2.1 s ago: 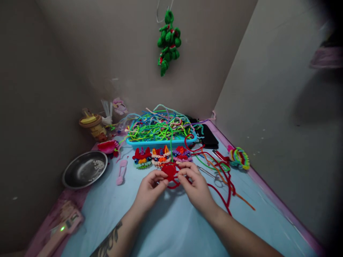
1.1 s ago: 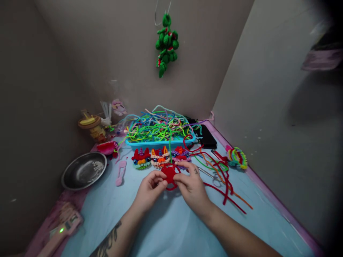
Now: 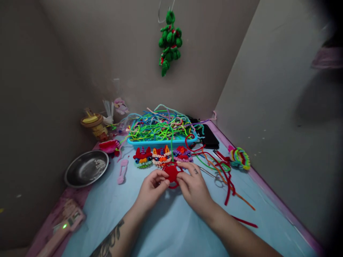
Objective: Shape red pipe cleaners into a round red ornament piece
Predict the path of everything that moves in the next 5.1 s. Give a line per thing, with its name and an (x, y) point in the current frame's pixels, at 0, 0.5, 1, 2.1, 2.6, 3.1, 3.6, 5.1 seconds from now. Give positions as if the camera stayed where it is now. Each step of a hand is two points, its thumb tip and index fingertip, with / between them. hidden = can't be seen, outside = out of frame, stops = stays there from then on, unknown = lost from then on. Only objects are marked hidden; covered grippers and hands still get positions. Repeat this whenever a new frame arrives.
right hand: (182, 178)/(175, 180) (181, 179)/(174, 180) (173, 181)/(173, 180) (180, 177)/(175, 181) (179, 180)/(175, 182) (180, 179)/(176, 180) (177, 181)/(172, 180) (179, 177)/(174, 178)

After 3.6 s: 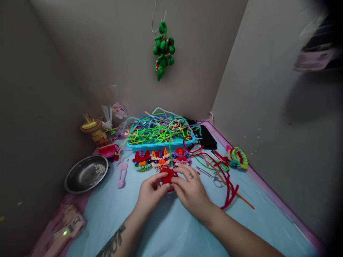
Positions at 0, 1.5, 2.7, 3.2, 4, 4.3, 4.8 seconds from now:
round red pipe cleaner ornament: (168, 177) (167, 178) (169, 177) (172, 169) (166, 173) stops
left hand: (170, 184)/(168, 175) (169, 183)/(168, 178) (168, 183)/(167, 180) (162, 177)/(159, 167) (167, 178)/(157, 164) (166, 178)/(159, 164) (165, 177)/(155, 163)
right hand: (176, 182)/(171, 182) (178, 178)/(173, 179) (181, 176)/(176, 177) (181, 172)/(179, 176) (176, 177)/(174, 180) stops

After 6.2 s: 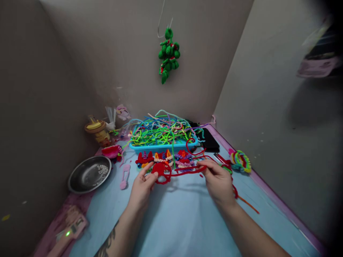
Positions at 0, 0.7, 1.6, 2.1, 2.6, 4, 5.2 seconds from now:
round red pipe cleaner ornament: (160, 171) (166, 174) (166, 172) (164, 170) (159, 169) (164, 171) (170, 176)
left hand: (159, 172)/(154, 164) (163, 175)/(160, 166) (165, 176)/(160, 165) (163, 176)/(157, 164) (157, 173)/(152, 164) (161, 175)/(155, 165) (172, 185)/(168, 178)
right hand: (200, 167)/(197, 165) (192, 169)/(191, 167) (179, 183)/(177, 176) (167, 194)/(170, 200) (177, 188)/(178, 187) (167, 221)/(168, 225) (180, 182)/(177, 183)

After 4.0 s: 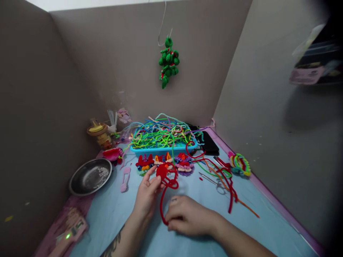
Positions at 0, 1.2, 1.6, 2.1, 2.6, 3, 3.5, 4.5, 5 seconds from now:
round red pipe cleaner ornament: (165, 173) (170, 178) (162, 174) (169, 179) (169, 177) (170, 178) (169, 177) (168, 177) (165, 173)
left hand: (161, 177)/(156, 167) (172, 187)/(168, 180) (161, 178)/(157, 173) (167, 183)/(163, 177) (168, 183)/(164, 178) (171, 185)/(167, 180) (170, 185)/(166, 179) (171, 185)/(167, 180) (164, 179)/(160, 174)
right hand: (167, 223)/(168, 227) (180, 184)/(176, 185) (168, 202)/(170, 197) (163, 214)/(163, 216) (179, 187)/(174, 184) (179, 183)/(177, 186) (178, 185)/(172, 184) (179, 181)/(175, 181) (172, 193)/(175, 187)

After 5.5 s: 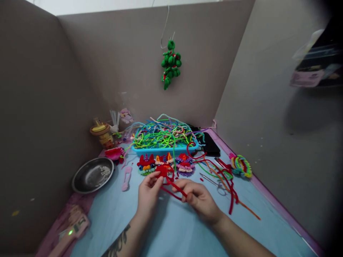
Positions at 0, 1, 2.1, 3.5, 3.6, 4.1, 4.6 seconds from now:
round red pipe cleaner ornament: (163, 172) (170, 176) (170, 176) (175, 180) stops
left hand: (162, 178)/(160, 174) (172, 184)/(169, 179) (172, 185)/(172, 181) (173, 186)/(172, 180) (171, 183)/(169, 174) (172, 183)/(165, 175) (168, 180)/(166, 175)
right hand: (189, 196)/(182, 206) (177, 185)/(174, 184) (179, 178)/(181, 182) (180, 177)/(184, 179) (182, 175)/(185, 178) (185, 174)/(188, 176) (184, 177)/(187, 178)

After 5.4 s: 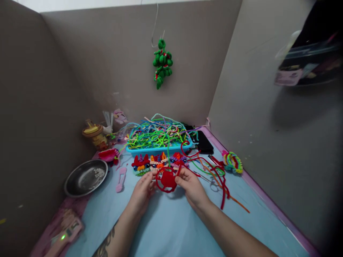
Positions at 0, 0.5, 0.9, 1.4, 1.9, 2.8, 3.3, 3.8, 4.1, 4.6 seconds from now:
round red pipe cleaner ornament: (167, 180) (194, 147) (175, 122) (153, 129) (155, 127) (147, 126) (138, 123) (141, 123) (147, 126) (153, 127)
left hand: (155, 174)/(157, 175) (131, 162)/(130, 158) (126, 131)/(124, 124) (152, 137)/(154, 130) (159, 134)/(158, 128) (152, 130)/(150, 128) (141, 128)/(139, 124) (145, 130)/(144, 126) (149, 130)/(147, 127) (154, 132)/(153, 129)
right hand: (174, 177)/(179, 179) (203, 145)/(208, 147) (185, 121)/(190, 121) (159, 127)/(163, 131) (161, 128)/(164, 130) (165, 125)/(167, 127) (165, 128)/(167, 133) (162, 130)/(164, 131) (164, 127)/(166, 126) (161, 129)/(162, 126)

